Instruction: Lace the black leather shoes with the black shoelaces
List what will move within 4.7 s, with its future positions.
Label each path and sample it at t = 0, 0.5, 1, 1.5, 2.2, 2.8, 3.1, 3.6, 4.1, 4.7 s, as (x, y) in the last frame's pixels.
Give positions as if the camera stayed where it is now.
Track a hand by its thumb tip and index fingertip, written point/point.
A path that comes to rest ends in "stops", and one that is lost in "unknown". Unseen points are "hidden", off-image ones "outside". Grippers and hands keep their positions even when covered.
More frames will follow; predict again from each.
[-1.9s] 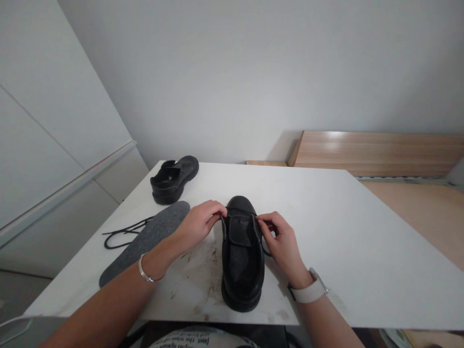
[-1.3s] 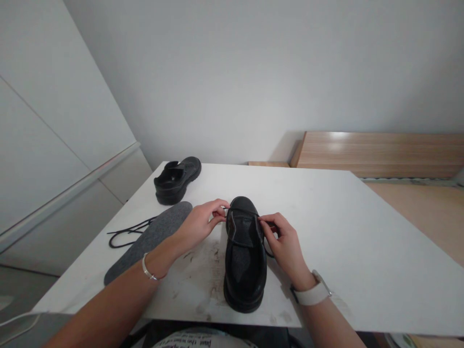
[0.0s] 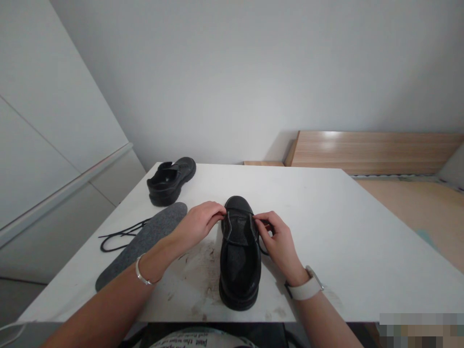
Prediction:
black shoelace: (239, 211) (239, 210) (239, 211) (238, 210) (231, 208) (222, 207) (225, 208) (224, 208) (224, 209) (233, 208)
right hand: (257, 220)/(252, 220) (257, 220)/(253, 220) (257, 221)/(253, 221) (256, 220)/(253, 221) (232, 210)/(235, 212) (218, 209)/(228, 215) (229, 215)/(229, 214) (235, 217)/(228, 213) (236, 217)/(228, 214) (252, 219)/(242, 218)

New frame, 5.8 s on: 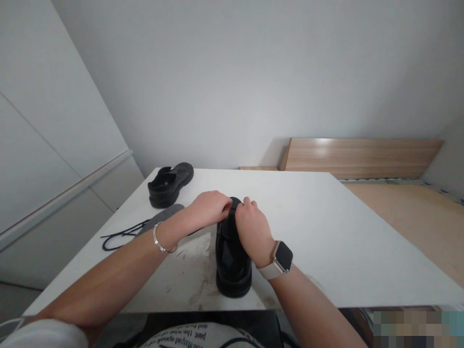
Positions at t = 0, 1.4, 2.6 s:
black shoelace: (232, 209) (232, 200) (241, 204)
left hand: (226, 210)/(225, 215) (232, 203)/(231, 195) (231, 205)/(233, 205)
right hand: (244, 212)/(239, 213) (236, 195)/(229, 193) (251, 194)/(248, 191)

